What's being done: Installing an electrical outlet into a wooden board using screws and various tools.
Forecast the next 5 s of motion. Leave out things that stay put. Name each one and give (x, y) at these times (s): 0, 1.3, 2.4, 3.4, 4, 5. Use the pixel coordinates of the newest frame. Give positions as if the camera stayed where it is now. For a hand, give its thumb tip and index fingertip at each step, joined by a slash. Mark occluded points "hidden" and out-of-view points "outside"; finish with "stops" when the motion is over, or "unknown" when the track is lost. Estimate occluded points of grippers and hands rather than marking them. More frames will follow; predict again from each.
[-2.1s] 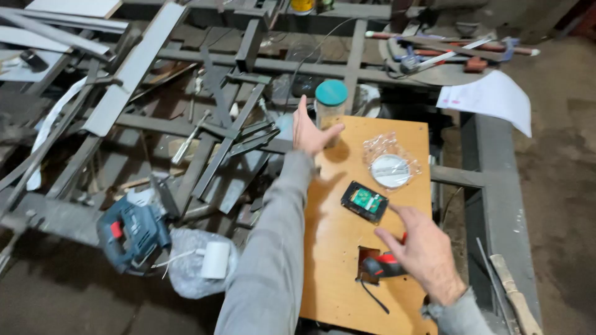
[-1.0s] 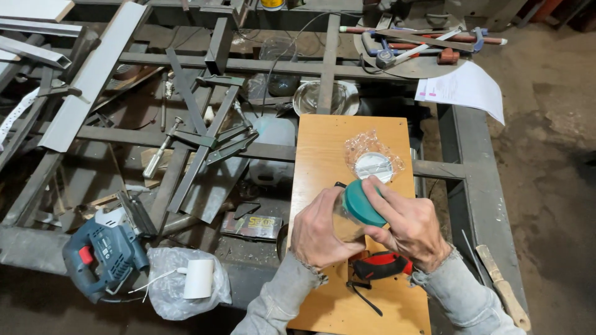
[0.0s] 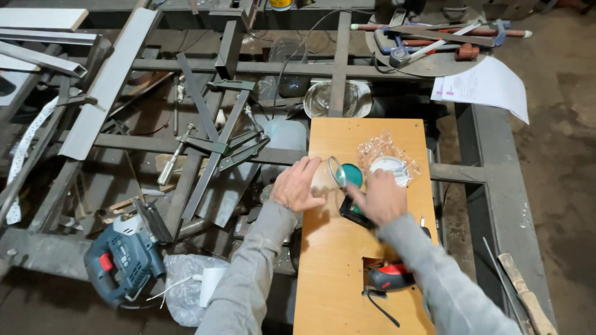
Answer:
clear plastic jar: (317, 177) (306, 168) (305, 167) (300, 164) (343, 137) (330, 135)
black and white electrical outlet: (357, 210) (390, 193) (391, 195) (391, 197) (391, 198) (395, 226)
red cordless screwdriver: (396, 274) (396, 274) (396, 274) (396, 274) (396, 274) (411, 267)
left hand: (322, 199)/(319, 161) (320, 187)/(337, 158) (319, 186)/(340, 158) (314, 187)/(328, 153) (347, 154)/(342, 116) (374, 231)/(387, 205)
right hand: (345, 187)/(366, 178) (369, 225)/(384, 195) (369, 225)/(384, 195) (367, 225)/(383, 195) (368, 227)/(383, 196) (395, 265)/(433, 235)

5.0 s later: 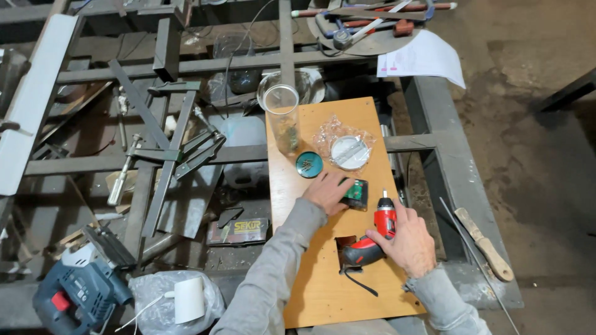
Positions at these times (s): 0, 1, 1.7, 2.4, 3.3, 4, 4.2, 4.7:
black and white electrical outlet: (353, 193) (346, 261) (353, 254) stops
red cordless screwdriver: (380, 233) (382, 199) (387, 192) stops
left hand: (344, 208)/(353, 181) (339, 260)/(342, 260) (338, 266)/(333, 261) (360, 289)/(359, 240) (359, 289)/(352, 232) (306, 161)/(304, 157) stops
right hand: (367, 235)/(397, 200) (382, 254)/(374, 223) (360, 295)/(350, 236) (377, 294)/(372, 233) (374, 283)/(370, 239) (397, 271)/(401, 241) (395, 270)/(399, 241) (390, 270)/(393, 240)

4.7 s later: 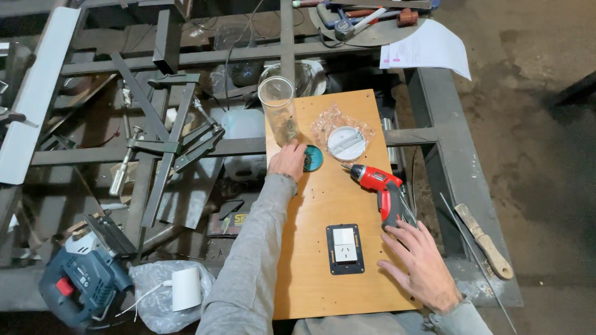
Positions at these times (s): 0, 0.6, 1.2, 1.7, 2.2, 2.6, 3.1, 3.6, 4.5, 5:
black and white electrical outlet: (346, 248) (346, 248) (346, 248) (346, 248) (347, 250) (355, 259) (360, 261) (344, 253) stops
small metal screw: hidden hidden hidden (362, 239) (370, 238) (366, 240) (372, 244) (390, 259) (369, 236) (363, 253)
left hand: (301, 157)/(303, 150) (302, 156)/(298, 152) (322, 166)/(322, 168) (360, 242)/(352, 225) (349, 268)/(341, 232) (355, 278)/(351, 244) (362, 280)/(360, 249) (347, 268)/(340, 231) (349, 279)/(338, 225) (358, 253)/(360, 249)
right hand: (381, 265)/(384, 236) (382, 267)/(385, 239) (379, 259)/(384, 228) (370, 247)/(368, 238) (374, 242)/(376, 234) (372, 247)/(374, 239) (376, 252)/(381, 244) (396, 256)/(396, 253) (373, 242)/(374, 234) (368, 261)/(367, 246)

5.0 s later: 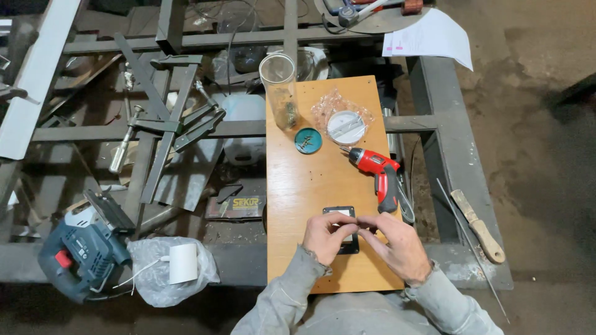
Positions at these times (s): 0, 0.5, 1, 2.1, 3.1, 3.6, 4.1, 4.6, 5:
red cordless screwdriver: (379, 169) (380, 169) (418, 189) (433, 226) (374, 189) (367, 187) stops
small metal screw: (358, 226) (328, 233) (336, 207) (350, 215) hidden hidden hidden hidden hidden
left hand: (353, 227)/(355, 223) (321, 232)/(327, 232) (330, 209)/(333, 206) (342, 217)/(347, 211) (353, 204)/(362, 188) stops
right hand: (362, 233)/(362, 218) (376, 180)/(395, 177) (435, 201)/(418, 191) (448, 249)/(443, 220) (372, 206)/(393, 188) (366, 204)/(387, 183) (364, 203)/(385, 183) (363, 203)/(384, 182) (362, 204)/(381, 185)

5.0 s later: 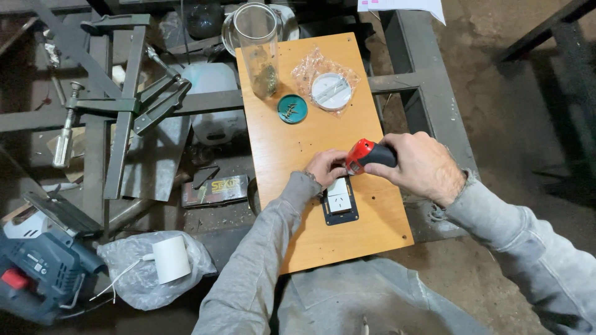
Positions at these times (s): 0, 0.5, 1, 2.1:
red cordless screwdriver: (369, 154) (368, 156) (371, 155) (401, 140)
left hand: (345, 172)/(352, 159) (346, 173)/(354, 162) (360, 175)/(367, 147) (358, 172)/(361, 168)
right hand: (366, 173)/(382, 152) (366, 175)/(377, 153) (368, 173)/(379, 152) (407, 144)/(404, 142)

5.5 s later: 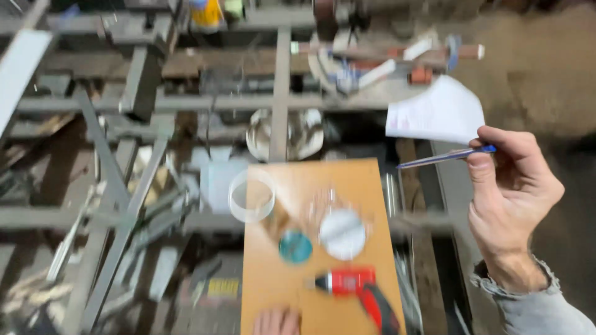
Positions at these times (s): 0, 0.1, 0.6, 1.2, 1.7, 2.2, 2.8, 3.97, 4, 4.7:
blue ballpoint pen: (449, 156) (438, 242) outside outside outside outside outside outside stops
right hand: (470, 149)/(481, 132) (464, 239)/(476, 221) outside outside outside outside outside outside outside outside

